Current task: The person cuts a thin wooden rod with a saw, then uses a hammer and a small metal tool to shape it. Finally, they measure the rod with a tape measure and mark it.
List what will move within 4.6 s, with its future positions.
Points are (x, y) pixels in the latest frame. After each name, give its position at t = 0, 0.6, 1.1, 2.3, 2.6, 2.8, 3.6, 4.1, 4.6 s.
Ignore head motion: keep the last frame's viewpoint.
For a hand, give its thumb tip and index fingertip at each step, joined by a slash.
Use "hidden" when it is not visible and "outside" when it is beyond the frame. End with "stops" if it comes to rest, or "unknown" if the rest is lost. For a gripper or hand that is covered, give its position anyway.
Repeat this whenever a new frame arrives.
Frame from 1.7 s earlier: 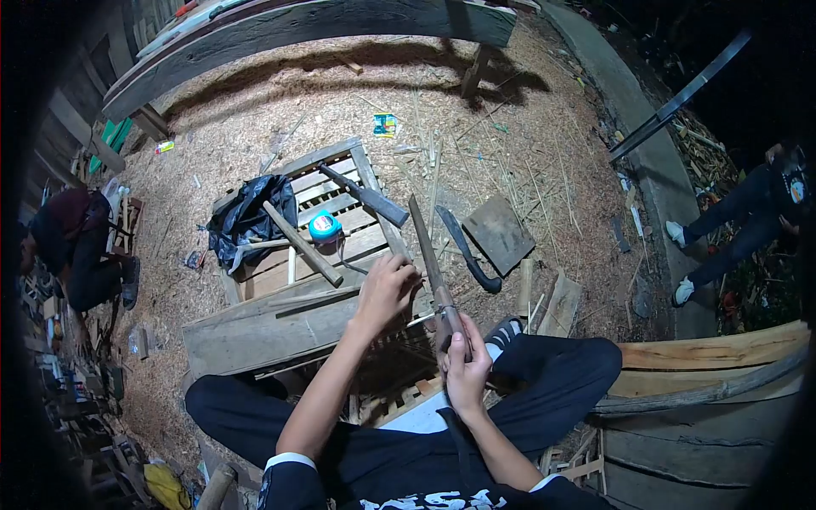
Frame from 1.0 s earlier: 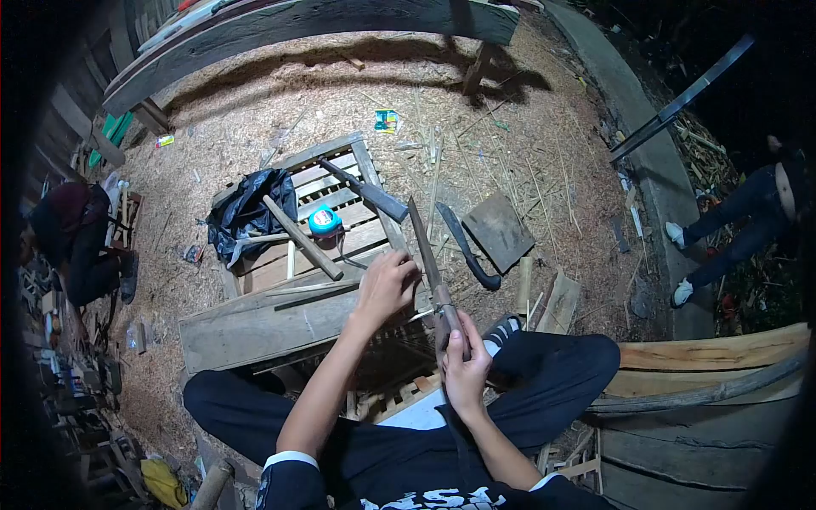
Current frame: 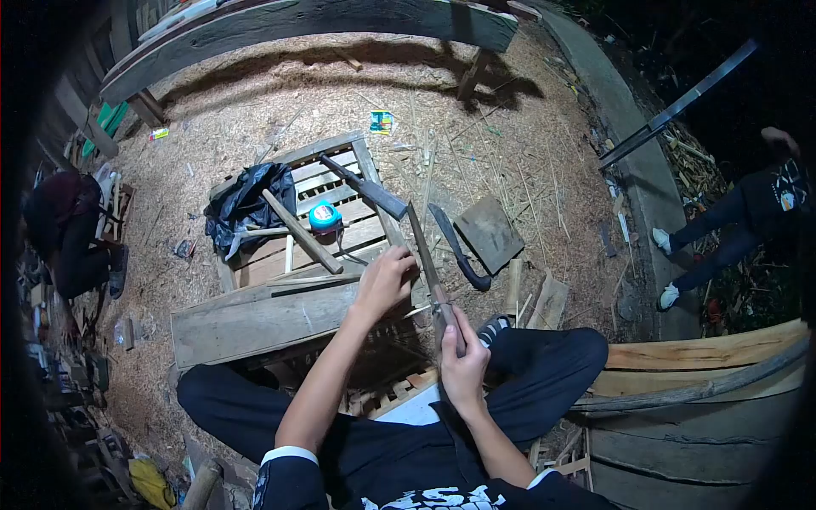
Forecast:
hand saw with brown wooden handle: (433, 282) (433, 281) (435, 289) (431, 277) (432, 281) (438, 295) (432, 276) (438, 298) (432, 274)

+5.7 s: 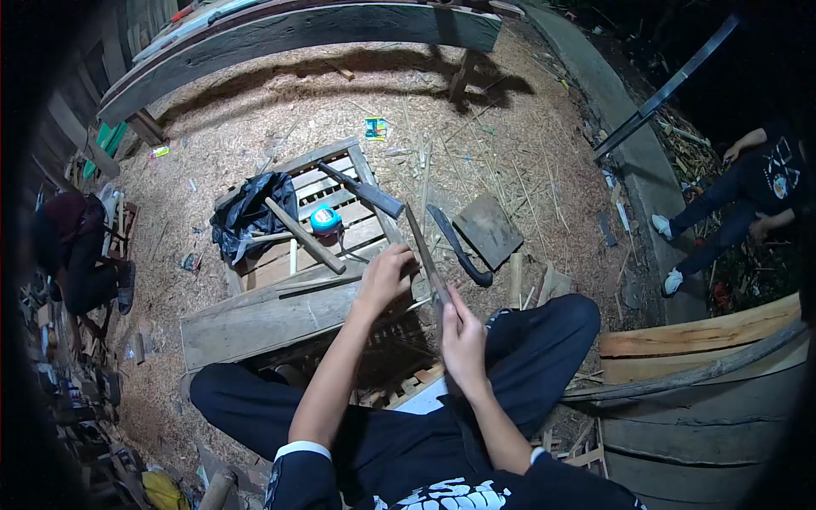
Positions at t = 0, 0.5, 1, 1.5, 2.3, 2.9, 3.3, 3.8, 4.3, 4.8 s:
hand saw with brown wooden handle: (431, 270) (440, 292) (428, 265) (436, 284) (441, 296) (441, 297) (440, 295) (431, 266) (443, 302) (433, 272)
right hand: (449, 302)/(450, 285) (459, 325)/(461, 305) (441, 297)/(444, 282) (456, 317)/(459, 298) (460, 329)/(463, 309) (460, 330)/(461, 312) (460, 328)/(460, 309) (447, 289)/(446, 276) (461, 331)/(460, 310) (449, 297)/(448, 284)

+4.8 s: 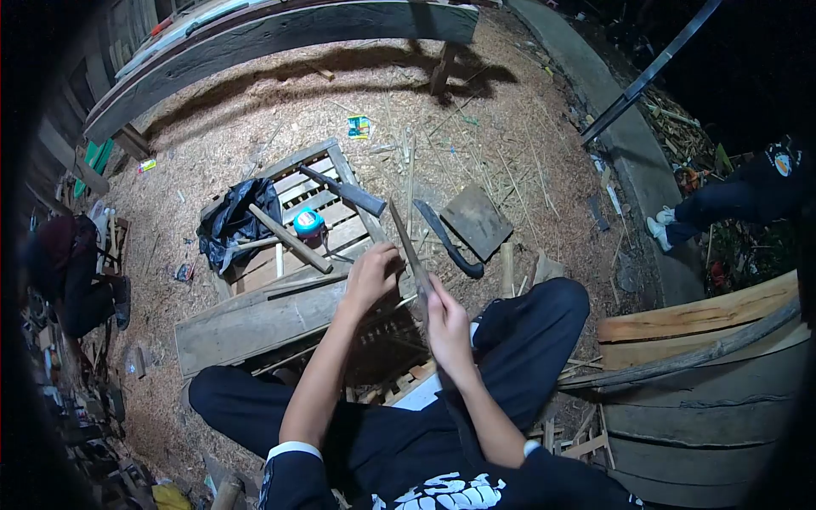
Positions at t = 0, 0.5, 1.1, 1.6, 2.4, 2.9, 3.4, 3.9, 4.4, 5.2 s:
hand saw with brown wooden handle: (417, 268) (416, 268) (414, 259) (414, 256) (388, 250) (347, 228) (348, 226) (348, 226) (355, 231) (423, 241)
long thin wooden rod: (337, 337) (336, 336) (335, 336) (337, 331) (273, 299) (262, 313) (234, 309) (206, 309) (242, 299) (329, 287)
short wooden peg: hidden hidden hidden hidden (344, 292) (344, 292) (337, 292) (234, 235) (226, 234) hidden
left hand: (396, 266)/(395, 260) (397, 266)/(394, 257) (398, 264)/(394, 258) (397, 266)/(397, 254) (309, 279)/(312, 267) (298, 291)/(292, 280) (263, 288)/(260, 275) (235, 288)/(231, 277) (279, 283)/(276, 266) (378, 277)/(381, 263)
right hand: (433, 292)/(432, 278) (431, 301)/(432, 285) (426, 289)/(431, 270) (431, 294)/(430, 280) (404, 280)/(410, 251) (362, 275)/(358, 254) (329, 298)/(329, 275) (242, 242)/(232, 219) (374, 281)/(378, 249) (441, 302)/(448, 272)

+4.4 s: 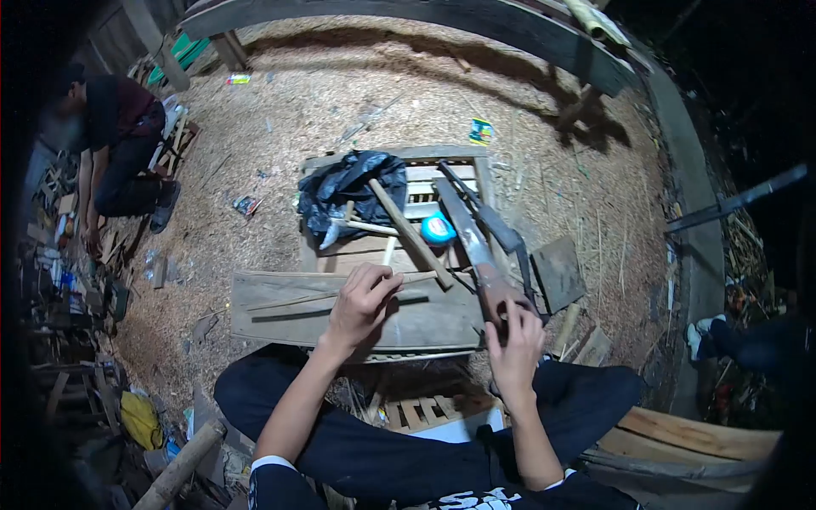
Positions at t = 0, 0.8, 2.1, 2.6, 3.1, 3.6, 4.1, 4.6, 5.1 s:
hand saw with brown wooden handle: (481, 259) (548, 302) (529, 324) (530, 339) (531, 345) (530, 339) (530, 327) stops
long thin wooden rod: (343, 292) (447, 315) (428, 348) stops
left hand: (393, 290)/(400, 274) (496, 320)/(507, 311) (504, 316)/(509, 306) (507, 313)/(511, 305) stops
right hand: (491, 324)/(509, 295) (553, 372)/(564, 345) (541, 366)/(548, 349) (542, 377)/(546, 361) (547, 387)/(552, 367) (542, 380)/(547, 362) (544, 370)/(546, 352) (537, 367)/(539, 352) (532, 375)/(536, 356)

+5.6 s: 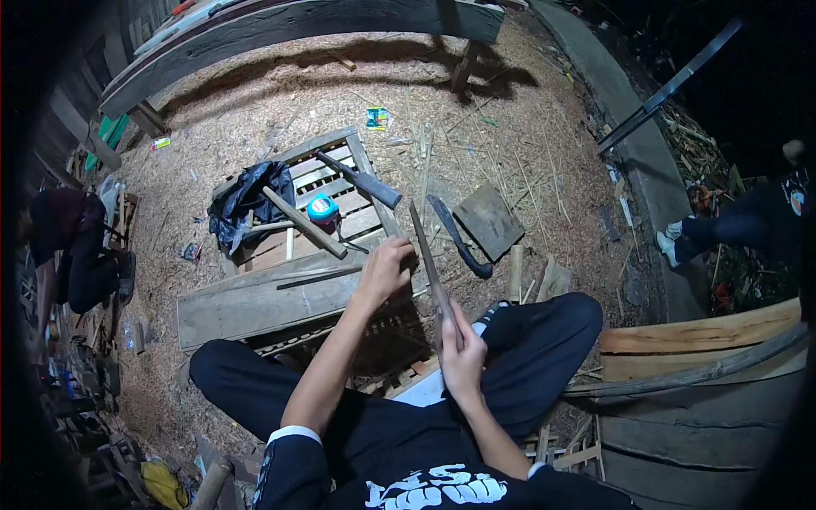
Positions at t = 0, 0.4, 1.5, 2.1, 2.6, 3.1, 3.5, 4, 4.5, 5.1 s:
hand saw with brown wooden handle: (435, 280) (433, 272) (434, 272) (438, 282) (433, 268) (430, 263) (430, 259) (433, 277) (431, 260) (431, 261)
right hand: (447, 319)/(452, 301) (442, 311)/(449, 293) (450, 306)/(455, 287) (451, 307)/(459, 285) (446, 298)/(448, 283) (441, 292)/(446, 277) (436, 293)/(441, 279) (447, 316)/(453, 298) (445, 295)/(449, 277) (449, 303)/(453, 285)

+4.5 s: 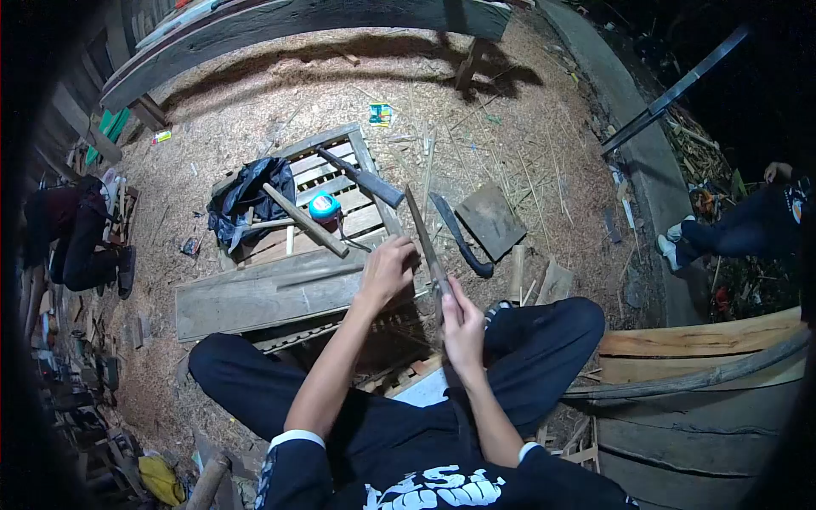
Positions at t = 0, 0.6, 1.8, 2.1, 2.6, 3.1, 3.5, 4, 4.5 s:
hand saw with brown wooden handle: (432, 261) (432, 262) (445, 291) (445, 289) (434, 263) (440, 279) (442, 280) (434, 258) (433, 259)
right hand: (446, 297)/(450, 278) (450, 305)/(454, 287) (463, 323)/(464, 308) (463, 315)/(464, 299) (450, 298)/(453, 283) (457, 314)/(457, 298) (459, 310)/(459, 295) (451, 286)/(451, 274) (449, 291)/(449, 279)

